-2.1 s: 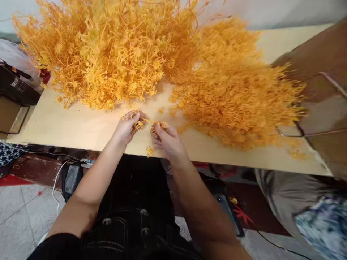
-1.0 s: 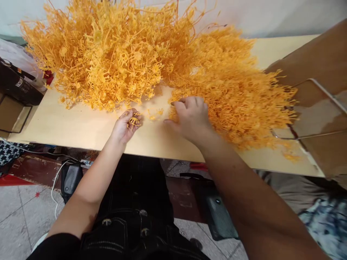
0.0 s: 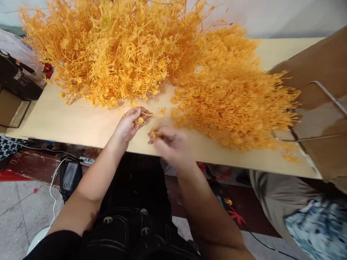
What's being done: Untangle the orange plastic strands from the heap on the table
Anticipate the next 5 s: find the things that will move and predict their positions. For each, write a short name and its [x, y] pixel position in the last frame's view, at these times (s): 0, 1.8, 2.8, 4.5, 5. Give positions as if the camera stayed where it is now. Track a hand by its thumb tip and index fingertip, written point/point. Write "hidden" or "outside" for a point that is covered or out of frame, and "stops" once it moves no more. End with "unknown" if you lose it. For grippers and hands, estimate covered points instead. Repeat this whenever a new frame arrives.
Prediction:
tangled heap of orange plastic strands: [111, 51] [111, 51] [111, 51] [102, 41] [84, 57]
small tangle of orange plastic sprigs: [141, 120] [150, 120] [116, 127] hidden hidden
left hand: [141, 109]/[143, 112] [156, 119]/[153, 124] [124, 127]/[123, 133] [132, 91]/[117, 76] unknown
right hand: [151, 144]/[158, 151] [151, 111]/[156, 115] [271, 64]/[269, 73] unknown

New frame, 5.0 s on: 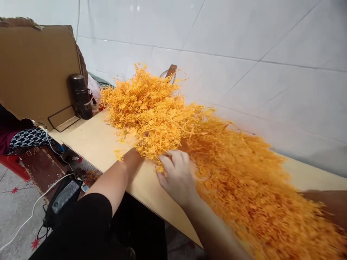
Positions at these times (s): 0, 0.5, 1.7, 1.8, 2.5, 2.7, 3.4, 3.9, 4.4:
tangled heap of orange plastic strands: [152, 116] [164, 119] [173, 116] stops
small tangle of orange plastic sprigs: hidden hidden [174, 177] [175, 176] [172, 173] [177, 175] [187, 180] [183, 180] [173, 166]
right hand: [163, 168]/[156, 162] [164, 172]/[174, 158] [174, 184]/[176, 183] [177, 184]/[178, 185] [172, 204]/[171, 214] [182, 213]/[182, 220] [182, 188]/[180, 200] [197, 199]/[191, 195] [164, 205]/[168, 223]

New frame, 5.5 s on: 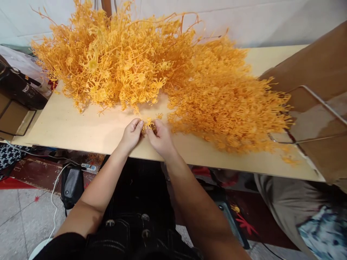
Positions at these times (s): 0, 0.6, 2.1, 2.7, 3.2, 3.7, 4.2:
tangled heap of orange plastic strands: [114, 59] [114, 59] [114, 59] [114, 59] [107, 62] [103, 67] [107, 67]
left hand: [144, 121]/[141, 129] [144, 118]/[141, 126] [141, 116]/[139, 124] [139, 123]/[134, 132] [125, 124]/[121, 117] [126, 98]/[119, 94] [119, 106]/[124, 105]
right hand: [145, 127]/[150, 131] [145, 129]/[147, 135] [142, 129]/[146, 135] [225, 85]/[237, 74] [123, 90]/[131, 76] [130, 129]/[129, 127] [134, 135]/[133, 133]

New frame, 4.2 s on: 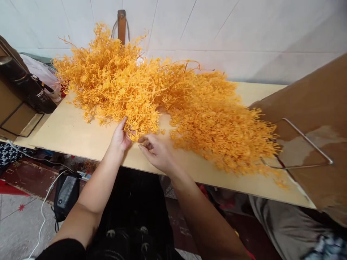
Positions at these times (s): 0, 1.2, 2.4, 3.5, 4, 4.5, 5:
small orange plastic sprig: hidden hidden hidden hidden [148, 142] [135, 164] hidden
left hand: [127, 117]/[132, 117] [148, 142]/[149, 135] [155, 132]/[152, 137] [150, 129]/[146, 133] [154, 128]/[153, 136] [149, 126]/[157, 129] [154, 131]/[163, 135]
right hand: [140, 147]/[140, 144] [157, 138]/[157, 142] [150, 140]/[157, 145] [155, 131]/[162, 130] [146, 145]/[150, 152] [139, 167]/[138, 173] [220, 117]/[224, 107]

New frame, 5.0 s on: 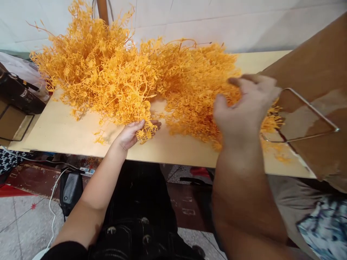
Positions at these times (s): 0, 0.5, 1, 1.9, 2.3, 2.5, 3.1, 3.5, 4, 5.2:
small orange plastic sprig: hidden [140, 135] [124, 174] hidden hidden hidden hidden hidden hidden hidden
small bunch of orange plastic sprigs: hidden hidden [138, 129] [144, 133] [140, 131] [140, 133] [142, 131] [140, 127] [146, 128] [148, 127]
left hand: [146, 120]/[156, 123] [144, 118]/[146, 126] [136, 115]/[138, 121] [142, 115]/[146, 122] [139, 117]/[139, 122] [141, 118]/[142, 122] [139, 116]/[143, 120] [138, 116]/[138, 119] [143, 117]/[146, 119] [141, 114]/[146, 116]
right hand: [213, 96]/[217, 84] [143, 136]/[143, 143] [127, 174]/[134, 182] [146, 135]/[146, 131] [141, 135]/[141, 139] [144, 140]/[145, 147] [147, 133]/[145, 132] [137, 146]/[137, 152] [143, 128]/[148, 125] [145, 128]/[144, 128]

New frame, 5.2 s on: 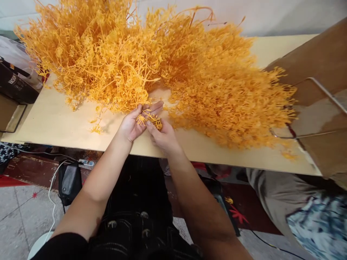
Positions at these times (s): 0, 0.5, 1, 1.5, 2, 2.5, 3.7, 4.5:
tangled heap of orange plastic strands: [98, 56] [98, 56] [98, 56] [98, 56] [98, 56] [98, 56] [93, 51] [103, 53]
pile of sorted orange plastic sprigs: [228, 94] [228, 94] [228, 94] [228, 94] [228, 94] [228, 94] [215, 72] [221, 46]
small bunch of orange plastic sprigs: [149, 120] [146, 144] [147, 124] [144, 128] [174, 123] hidden hidden hidden
left hand: [142, 105]/[148, 107] [138, 106]/[143, 109] [147, 107]/[151, 112] [146, 108]/[146, 113] [148, 105]/[151, 110] [152, 104]/[152, 111] [115, 112]/[94, 97] [115, 112]/[114, 111]
right hand: [146, 120]/[145, 120] [135, 148]/[140, 158] [139, 123]/[142, 116] [141, 129]/[140, 129] [158, 127]/[163, 132] [266, 60]/[268, 53] [200, 110]/[247, 88] [199, 79]/[235, 62]

